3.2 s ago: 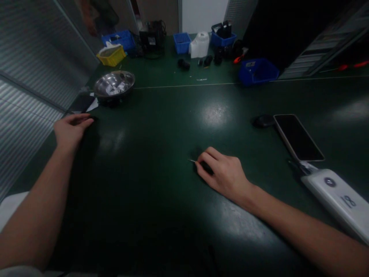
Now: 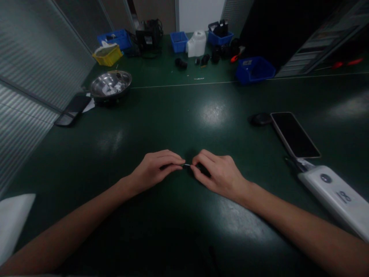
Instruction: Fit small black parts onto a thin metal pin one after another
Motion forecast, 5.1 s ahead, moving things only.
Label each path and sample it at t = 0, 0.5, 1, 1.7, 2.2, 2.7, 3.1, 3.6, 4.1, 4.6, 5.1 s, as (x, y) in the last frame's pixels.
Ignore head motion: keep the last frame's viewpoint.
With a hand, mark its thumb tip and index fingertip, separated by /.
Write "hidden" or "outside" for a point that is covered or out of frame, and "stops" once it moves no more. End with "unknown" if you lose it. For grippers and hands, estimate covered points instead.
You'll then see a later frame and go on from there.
black-handled metal pin tool: (200, 168) (202, 166) (202, 165) (206, 161) (206, 161) (206, 161) (206, 161) (205, 161) (205, 162) (203, 166) (203, 168)
small black plastic part: (178, 164) (182, 162) (175, 162) (189, 171) (128, 123) (98, 119) (95, 118) (98, 120) (161, 139) (174, 162) (175, 163)
left hand: (180, 169)/(187, 164) (178, 167)/(189, 159) (177, 167)/(188, 157) (193, 177)/(199, 169) (130, 126)/(128, 118) (101, 120)/(100, 116) (99, 120)/(98, 116) (101, 121)/(97, 119) (156, 143)/(156, 140) (180, 168)/(184, 161) (180, 167)/(185, 162)
right hand: (194, 168)/(194, 167) (195, 166)/(196, 164) (196, 164)/(198, 164) (199, 157)/(201, 158) (200, 158)/(201, 159) (200, 158)/(200, 159) (199, 158)/(200, 159) (199, 158)/(200, 159) (199, 159)/(200, 159) (196, 165)/(198, 163) (196, 166)/(197, 165)

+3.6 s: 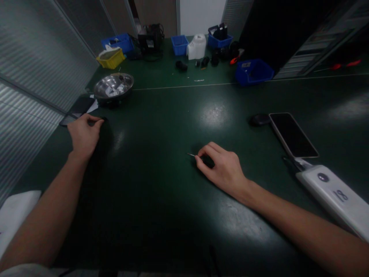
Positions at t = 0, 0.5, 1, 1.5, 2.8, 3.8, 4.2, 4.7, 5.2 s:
black-handled metal pin tool: (205, 160) (204, 161) (202, 165) (202, 166) (200, 168) (202, 165) (207, 157) stops
small black plastic part: (101, 120) (162, 138) (174, 161) (175, 162) hidden (180, 162) (186, 159) (115, 121) (96, 120)
tiny green circuit board: hidden hidden (181, 162) (180, 162) hidden (187, 152) hidden hidden hidden
left hand: (104, 122)/(100, 119) (157, 142)/(157, 140) (180, 167)/(183, 160) (180, 166)/(184, 161) (181, 171)/(189, 166) (182, 167)/(189, 160) (182, 163)/(190, 158) (118, 121)/(115, 116) (98, 121)/(96, 117)
right hand: (198, 157)/(200, 158) (198, 158)/(199, 158) (196, 163)/(197, 162) (195, 165)/(197, 164) (193, 169)/(193, 168) (196, 162)/(197, 163) (200, 154)/(202, 156) stops

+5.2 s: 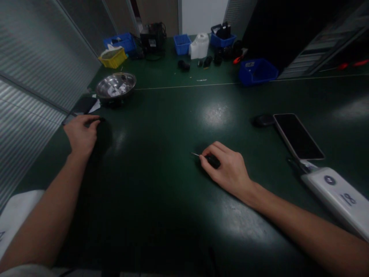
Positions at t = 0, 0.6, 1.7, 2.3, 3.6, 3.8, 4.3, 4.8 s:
black-handled metal pin tool: (209, 159) (209, 160) (209, 160) (208, 163) stops
small black plastic part: (99, 120) (99, 120) (104, 118) (188, 161) (184, 161) (184, 162) (180, 160) (177, 158)
left hand: (101, 121)/(98, 116) (100, 122)/(99, 118) (108, 120)/(104, 118) (185, 166)/(188, 164) (183, 166)/(188, 160) (184, 166)/(190, 161) (186, 169)/(193, 163) (180, 166)/(193, 156)
right hand: (203, 157)/(204, 158) (203, 157)/(204, 158) (203, 157)/(203, 159) (201, 161)/(202, 161) (198, 164)/(198, 164) (198, 166)/(198, 165) (197, 168)/(196, 166) (200, 162)/(201, 163)

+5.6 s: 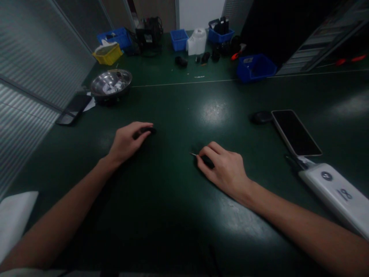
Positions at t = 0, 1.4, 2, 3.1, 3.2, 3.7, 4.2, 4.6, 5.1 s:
small black plastic part: (149, 130) (91, 118) (179, 148) (185, 159) (184, 155) (177, 152) (147, 133) (126, 121) (99, 117)
left hand: (148, 135)/(152, 126) (96, 120)/(93, 117) (173, 151)/(176, 147) (181, 165)/(190, 159) (178, 162)/(189, 155) (172, 157)/(185, 146) (181, 164)/(189, 158) (129, 125)/(130, 118) (102, 119)/(98, 113)
right hand: (200, 157)/(201, 158) (200, 158)/(201, 158) (199, 157)/(201, 157) (195, 164)/(195, 163) (196, 162)/(196, 161) stops

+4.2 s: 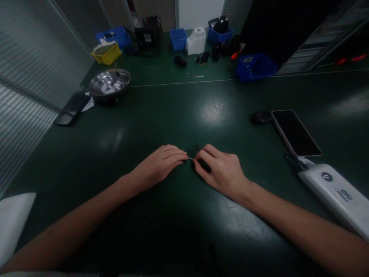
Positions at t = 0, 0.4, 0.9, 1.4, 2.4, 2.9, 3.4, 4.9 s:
small black plastic part: (146, 134) (125, 121) (98, 117) (95, 118) (157, 137) (176, 160) (181, 162) (184, 158)
tiny green circuit board: hidden hidden hidden hidden hidden (182, 160) hidden (186, 148)
left hand: (180, 164)/(189, 159) (128, 125)/(129, 119) (101, 119)/(96, 113) (99, 119)/(97, 114) (153, 140)/(153, 138) (178, 164)/(184, 158) (178, 165)/(184, 161) (183, 163)/(191, 156)

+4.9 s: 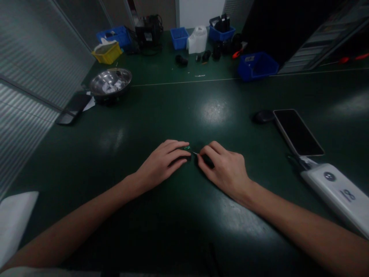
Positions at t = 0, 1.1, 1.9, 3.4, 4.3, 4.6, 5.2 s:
small black plastic part: (185, 157) (96, 117) (95, 118) (182, 158) (175, 151) (175, 152) (179, 147)
tiny green circuit board: (187, 148) hidden hidden (184, 158) (186, 154) (186, 153) hidden
left hand: (185, 162)/(192, 156) (99, 117)/(97, 114) (98, 119)/(94, 116) (181, 163)/(187, 157) (170, 157)/(190, 151) (172, 156)/(182, 148) (174, 152)/(182, 144)
right hand: (200, 156)/(203, 156) (199, 158)/(202, 158) (200, 158)/(202, 158) (197, 163)/(197, 162) (198, 161)/(198, 161) (197, 162)/(198, 162) (200, 156)/(202, 157)

